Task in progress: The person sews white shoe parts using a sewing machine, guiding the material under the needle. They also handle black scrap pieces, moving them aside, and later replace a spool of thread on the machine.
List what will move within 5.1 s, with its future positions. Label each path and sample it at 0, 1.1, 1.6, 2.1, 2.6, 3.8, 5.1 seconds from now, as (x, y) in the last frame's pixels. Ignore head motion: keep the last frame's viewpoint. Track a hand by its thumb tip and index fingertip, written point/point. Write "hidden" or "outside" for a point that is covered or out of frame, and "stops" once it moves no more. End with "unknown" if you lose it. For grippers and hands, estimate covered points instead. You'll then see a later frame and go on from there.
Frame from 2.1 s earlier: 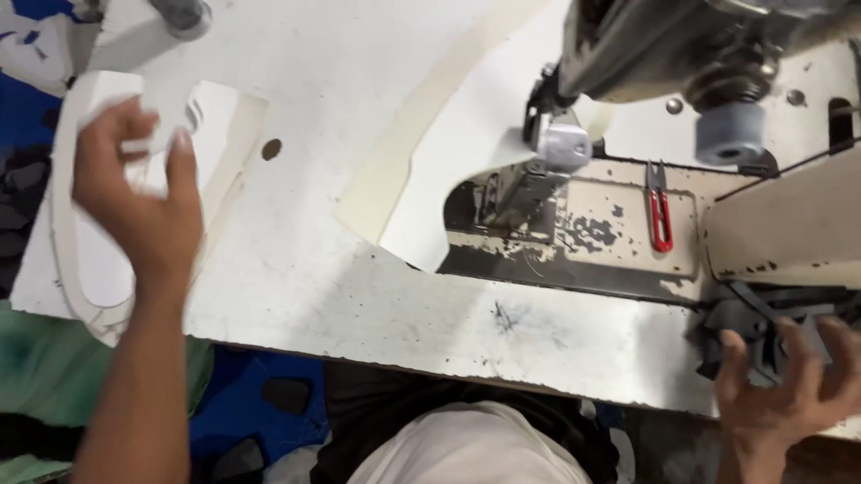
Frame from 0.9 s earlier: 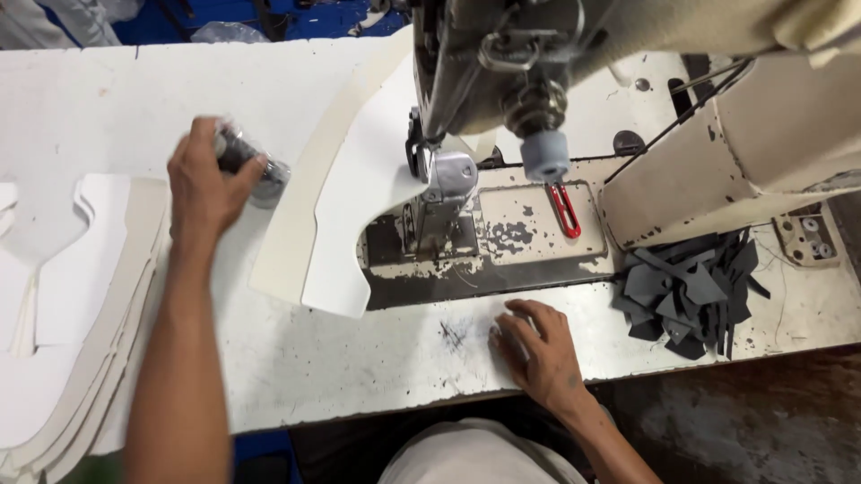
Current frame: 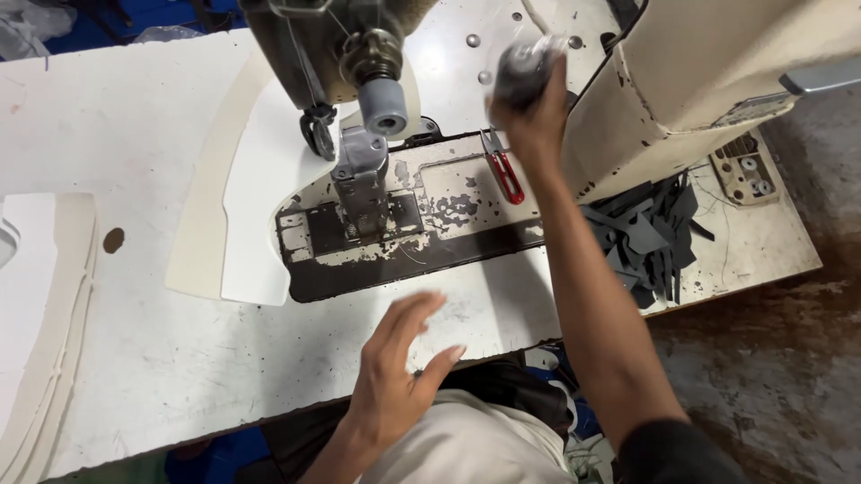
white shoe upper with cream edge: (40, 302) (40, 302) (85, 334) (146, 376) (331, 269) (344, 197) (348, 193)
red thread snips: (503, 169) (503, 169) (503, 169) (503, 169) hidden hidden (431, 123)
right hand: (489, 100)/(529, 61) (479, 299)/(480, 279) (477, 315)/(475, 297) (416, 453)/(371, 435) (449, 246)/(490, 175) (438, 171)/(447, 127) (428, 133)/(447, 113)

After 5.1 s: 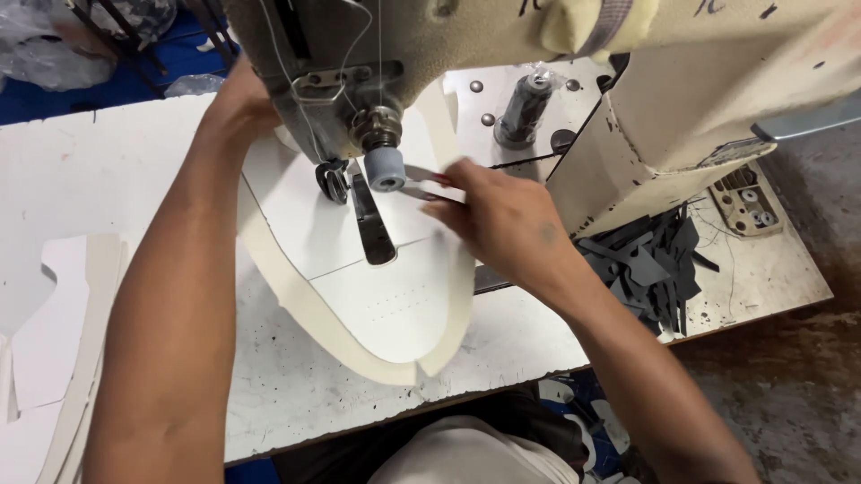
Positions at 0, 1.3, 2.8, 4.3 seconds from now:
white shoe upper with cream edge: (357, 249) (364, 251) (368, 227) (377, 238)
red thread snips: (433, 186) hidden (499, 269) (499, 269)
left hand: (336, 75)/(329, 62) (350, 298)/(326, 258) (339, 235)/(329, 202) (366, 245)/(334, 214)
right hand: (430, 196)/(448, 176) (473, 238)/(459, 197) (432, 206)/(426, 189) (436, 303)/(433, 264)

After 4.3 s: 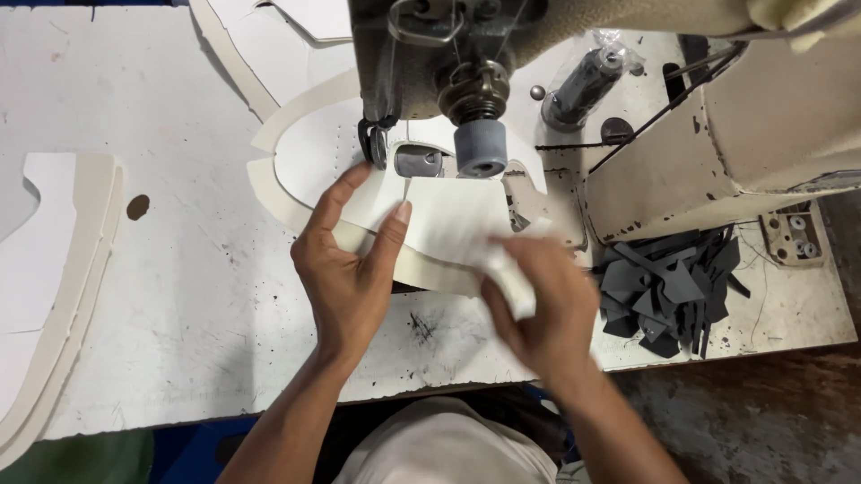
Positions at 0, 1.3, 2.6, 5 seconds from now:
white shoe upper with cream edge: (417, 202) (364, 232) (343, 199) (315, 184)
left hand: (402, 208)/(369, 167) (344, 241)/(354, 188) (342, 168)/(342, 118) unknown
right hand: (467, 282)/(471, 239) (388, 262)/(403, 189) (829, 192)/outside outside/(310, 448)

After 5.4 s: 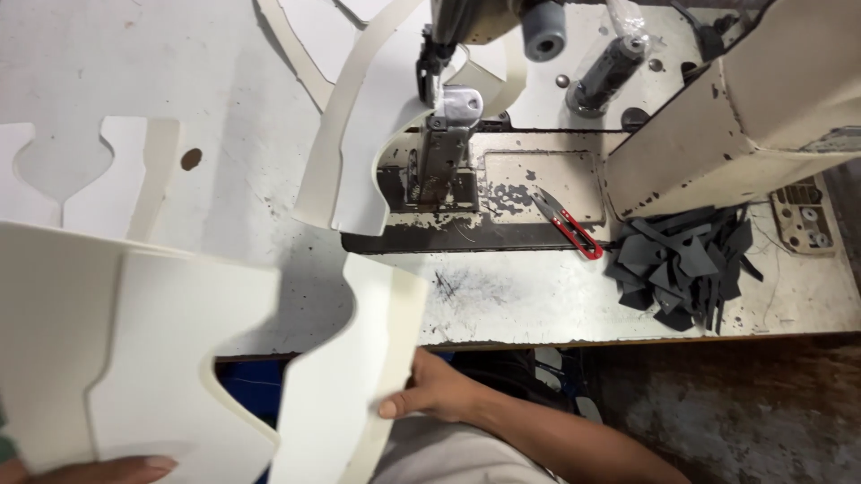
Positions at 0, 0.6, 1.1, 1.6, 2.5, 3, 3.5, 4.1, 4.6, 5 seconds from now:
white shoe upper with cream edge: (361, 128) (361, 128) (361, 128) (361, 128) outside outside outside (337, 16) hidden hidden
white shoe upper with cream edge: (229, 403) (417, 202) (421, 160) (429, 156) (430, 153) (430, 153) (430, 153) (430, 153) (443, 165) (438, 157)
red thread snips: (570, 226) (570, 226) (570, 226) (570, 226) (524, 97) (442, 74) (581, 165) (578, 181) (574, 195) (572, 207)
right hand: (381, 407)/(357, 367) (521, 193)/(559, 138) (522, 142)/(529, 112) (548, 147)/(572, 108) (521, 117)/(533, 109) (466, 82)/(473, 81) (559, 176)/(575, 159) (562, 224)/(570, 204) (559, 179)/(550, 137) (516, 159)/(509, 144)

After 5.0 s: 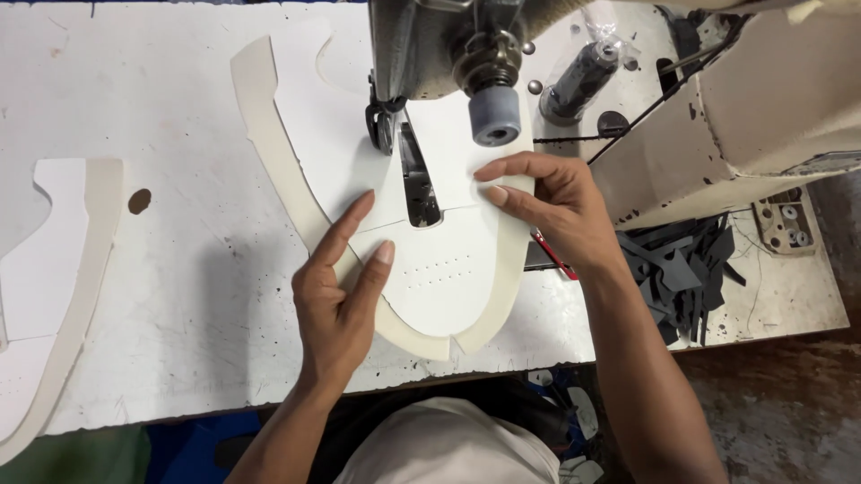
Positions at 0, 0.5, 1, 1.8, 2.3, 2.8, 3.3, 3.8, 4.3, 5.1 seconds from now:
white shoe upper with cream edge: (404, 208) (403, 190) (402, 174) (431, 185) (431, 186) (432, 198) (380, 215) (341, 202) (333, 173) (320, 148)
left hand: (387, 248)/(366, 199) (379, 210)/(361, 162) (376, 179)/(362, 133) (343, 144)/(251, 43) (413, 199)/(366, 150) (391, 185)/(367, 137) (357, 159)/(371, 121) (331, 247)/(294, 163) (331, 202)/(283, 101) (329, 162)/(288, 59)
right hand: (491, 198)/(483, 181) (481, 168)/(476, 151) (475, 147)/(474, 124) (453, 229)/(447, 190) (418, 267)/(430, 201) (516, 172)/(528, 131) (467, 211)/(479, 163) (553, 93)/(542, 100) (832, 196)/(810, 203) (824, 201)/outside

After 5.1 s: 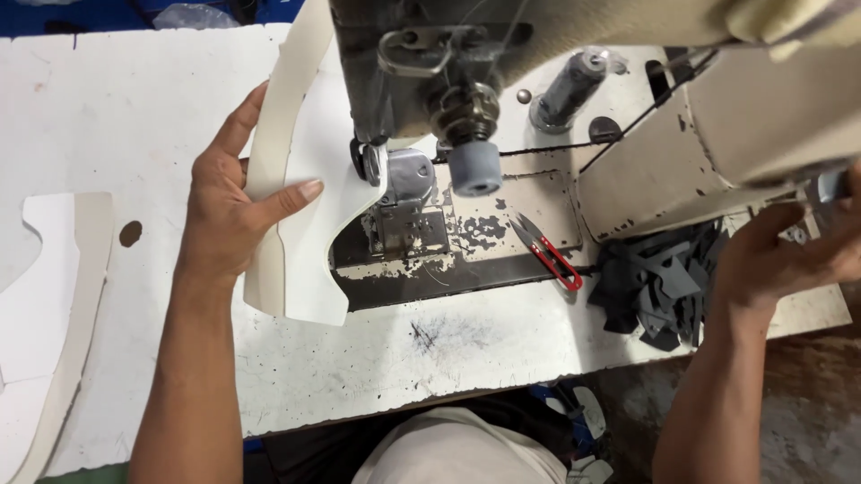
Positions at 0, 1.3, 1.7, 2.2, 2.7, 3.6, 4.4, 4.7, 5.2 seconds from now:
white shoe upper with cream edge: (312, 175) (292, 176) stops
red thread snips: (549, 254) (549, 254) (549, 254) (549, 254) (549, 254) (406, 312) (544, 219) stops
white thread spool: hidden hidden hidden (491, 246) (422, 315) (352, 327) (394, 326) (491, 332) outside
left hand: (322, 188)/(277, 88) (235, 192)/(226, 189) (236, 190)/(227, 190) (373, 329)/(359, 311) (444, 348)/(419, 283) (382, 334)/(348, 296) (421, 326)/(386, 299) (473, 338)/(473, 290) (528, 308)/(504, 240)
right hand: (817, 207)/(860, 173) outside (573, 13)/outside (481, 245)/(481, 223) (444, 335)/(444, 288) (410, 322)/(420, 325) (484, 339)/(487, 314) (464, 360)/(482, 309) outside

